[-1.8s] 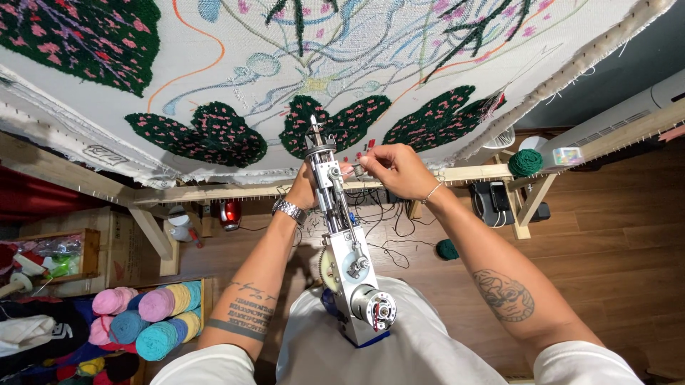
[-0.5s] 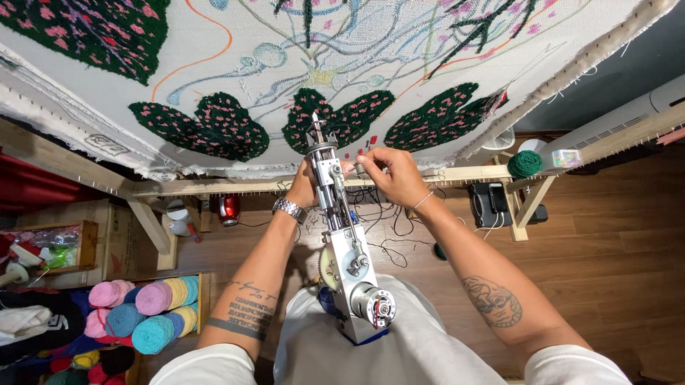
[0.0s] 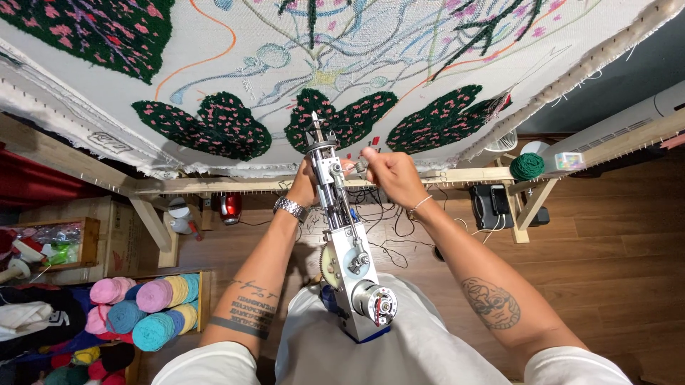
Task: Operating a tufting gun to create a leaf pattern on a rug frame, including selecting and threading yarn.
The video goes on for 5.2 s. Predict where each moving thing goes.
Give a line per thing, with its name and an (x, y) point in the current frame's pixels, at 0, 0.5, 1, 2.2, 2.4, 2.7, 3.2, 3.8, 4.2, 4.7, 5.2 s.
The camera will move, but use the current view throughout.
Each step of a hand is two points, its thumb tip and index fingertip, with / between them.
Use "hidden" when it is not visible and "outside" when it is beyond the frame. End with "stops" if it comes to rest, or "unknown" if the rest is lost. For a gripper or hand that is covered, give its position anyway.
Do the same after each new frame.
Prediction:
silver and blue tufting gun: (348, 244) (350, 244) (351, 245) (350, 245) (349, 245) (349, 245) (342, 239) (342, 239) (345, 241) (351, 246) (363, 243)
dark green yarn strand: (362, 156) (362, 160) (365, 160) (363, 166) (362, 167) (361, 166) (362, 194) (359, 189) (357, 175) (367, 159) (379, 170)
left hand: (331, 154)/(338, 156) (331, 154)/(336, 151) (327, 153)/(340, 154) (341, 160)/(341, 153) (342, 161)/(340, 154) (344, 163)/(340, 158) (330, 162)/(344, 159) (329, 159)/(344, 156) (330, 160)/(344, 157) (345, 165)/(351, 159) (365, 163)/(374, 151)
right hand: (368, 152)/(374, 179) (367, 166)/(365, 162) (368, 159)/(369, 173) (362, 173)/(358, 158) (363, 169)/(357, 160) (365, 164)/(360, 159) (370, 190)/(372, 171) (363, 178)/(371, 162) (359, 174)/(366, 154) (382, 145)/(366, 142) (370, 151)/(358, 148)

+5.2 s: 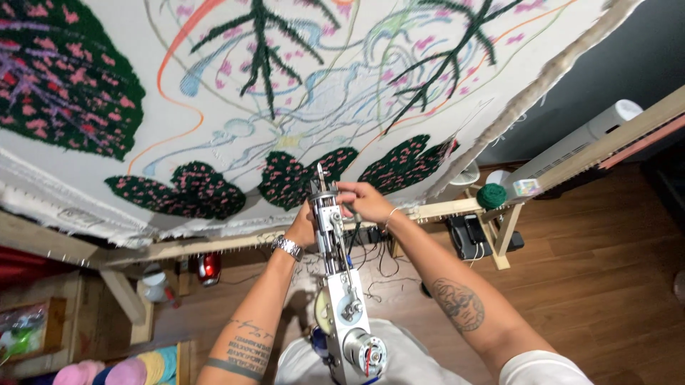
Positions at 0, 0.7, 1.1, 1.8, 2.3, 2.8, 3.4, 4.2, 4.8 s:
dark green yarn strand: (351, 214) (354, 209) (354, 209) (358, 210) (359, 211) (357, 212) (339, 197) stops
wire yarn threader with red and white tassel: (448, 148) (448, 148) (449, 125) (329, 172) (323, 159) (320, 172) (297, 180) (291, 191) (286, 191)
left hand: (336, 209)/(343, 198) (337, 197)/(351, 189) (332, 199)/(349, 192) (325, 200)/(337, 201) (332, 198)/(344, 196) (328, 197)/(342, 194) (323, 197)/(338, 185) (311, 195)/(323, 180) (312, 193)/(327, 179)
right hand: (340, 198)/(329, 196) (485, 107)/(494, 107) (412, 124)/(412, 123) (330, 172)/(328, 170) (338, 170)/(327, 158) (329, 181)/(327, 182) (356, 182)/(349, 177) (359, 191)/(355, 186) (346, 189)/(345, 183)

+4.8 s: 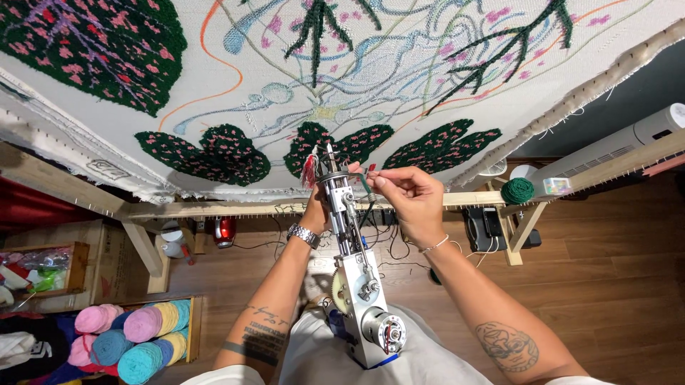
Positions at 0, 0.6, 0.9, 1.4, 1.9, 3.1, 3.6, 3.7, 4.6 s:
silver and blue tufting gun: (359, 271) (360, 272) (361, 272) (364, 273) (371, 279) (368, 278) (369, 279) (369, 278) (363, 274)
dark green yarn strand: (367, 186) (362, 173) (362, 174) (365, 182) (380, 185) (401, 186) (386, 194) (384, 195) (396, 180)
wire yarn threader with red and white tassel: (309, 169) (304, 167) (310, 167) (336, 161) (336, 167) (427, 184) (405, 197) (405, 197) (430, 182)
left hand: (339, 177)/(356, 164) (341, 183)/(350, 178) (342, 182)/(352, 176) (344, 182)/(352, 181) (364, 182)/(379, 176) (368, 185)/(379, 183) (383, 193)/(384, 185) (380, 193)/(381, 185) (357, 179)/(370, 167)
right hand: (380, 182)/(380, 174) (365, 165)/(363, 157) (368, 166)/(367, 157) (359, 168)/(356, 160) (369, 158)/(351, 150) (428, 190)/(424, 185) (394, 200)/(388, 199) (393, 200)/(387, 199) (427, 184)/(425, 188)

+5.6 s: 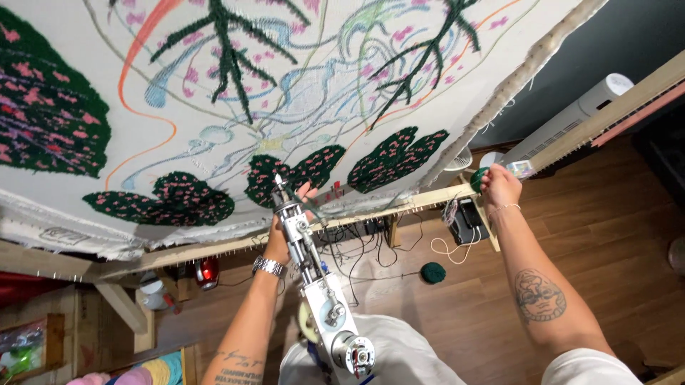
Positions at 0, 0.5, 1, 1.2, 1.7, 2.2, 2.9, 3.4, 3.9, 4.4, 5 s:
silver and blue tufting gun: (319, 291) (317, 288) (319, 287) (324, 283) (330, 269) (340, 227) (343, 210) (346, 205) (366, 188) (376, 172) (388, 172)
dark green yarn strand: (308, 207) (298, 209) (302, 209) (306, 202) (318, 195) (362, 159) (379, 148) (385, 152) (295, 138) (294, 124) (293, 111)
wire yarn threader with red and white tassel: (487, 176) (479, 95) (432, 137) (429, 140) (429, 140) (429, 140) (429, 140) (429, 140) (429, 140) hidden hidden
left hand: (305, 210)/(306, 185) (294, 215)/(302, 212) (301, 217)/(305, 215) (312, 215)/(312, 203) (292, 209)/(290, 208) (277, 188)/(272, 195) (267, 191)/(260, 196) (269, 188)/(266, 194) (297, 185)/(298, 191) (307, 174)/(314, 183) (330, 172)/(315, 166)
right hand: (490, 162)/(487, 166) (482, 85)/(485, 84) (465, 92)/(470, 91) (441, 104)/(449, 103) (345, 211)/(343, 223) (428, 160)/(424, 171) (487, 152)/(480, 162) (493, 155)/(486, 165) (435, 214)/(423, 203) (399, 219)/(391, 205) (425, 216)/(419, 198)

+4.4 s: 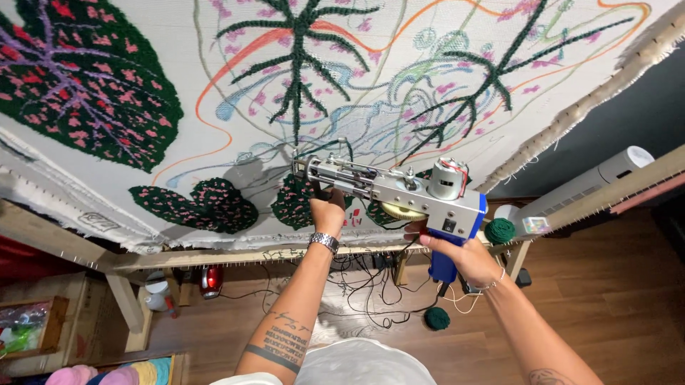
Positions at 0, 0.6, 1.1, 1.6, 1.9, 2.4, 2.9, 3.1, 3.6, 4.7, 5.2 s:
silver and blue tufting gun: (405, 195) (417, 196) (407, 194) (241, 164) (203, 172) (266, 178) (272, 192) (276, 192) (300, 188) (428, 196) (425, 198)
dark green yarn strand: (334, 142) (338, 130) (325, 128) (507, 279) (524, 297) (478, 258) (419, 208) (426, 210) (238, 134) (354, 119) (357, 112)
left hand: (338, 189)/(343, 199) (363, 188)/(350, 181) (346, 185)/(345, 195) (229, 181)/(232, 186) (199, 189)/(202, 194) (249, 183)/(252, 183) (249, 198)/(250, 199) (251, 197)/(251, 203) (271, 188)/(272, 197) (365, 183)/(365, 192) (369, 178)/(368, 181)
right hand: (423, 239)/(417, 226) (448, 241)/(444, 223) (461, 255)/(456, 228) (531, 286)/(528, 275) (605, 293)/(590, 303) unknown

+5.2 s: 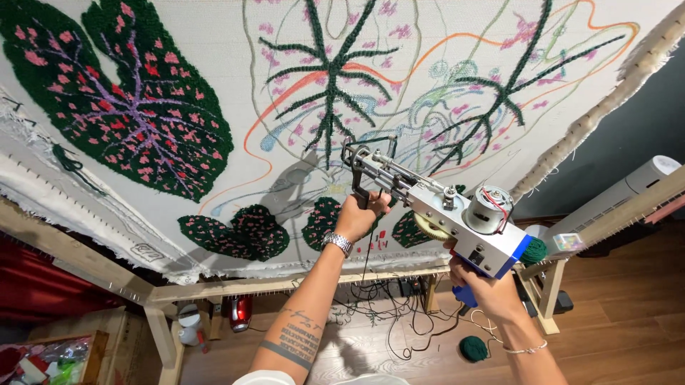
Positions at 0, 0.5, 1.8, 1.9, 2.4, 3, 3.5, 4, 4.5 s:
silver and blue tufting gun: (441, 214) (434, 211) (405, 204) (405, 205) (410, 201) (416, 194) (428, 201) (462, 207) (479, 205)
dark green yarn strand: (372, 140) (371, 138) (357, 128) (357, 127) (362, 129) (361, 121) (371, 124) (387, 129) (394, 113)
left hand: (387, 199)/(386, 202) (381, 195)/(378, 198) (367, 185)/(359, 178) (367, 186)/(358, 178) (360, 188)/(361, 174) (362, 182)/(357, 178) (377, 187)/(371, 176) (396, 189)/(398, 188) (396, 179)/(400, 174)
right hand: (453, 264)/(448, 250) (446, 259)/(442, 245) (410, 255)/(409, 240) (409, 255)/(409, 244) (414, 252)/(412, 243) (420, 250)/(417, 241) (436, 257)/(433, 246) (470, 263)/(470, 256) (481, 258)/(477, 253)

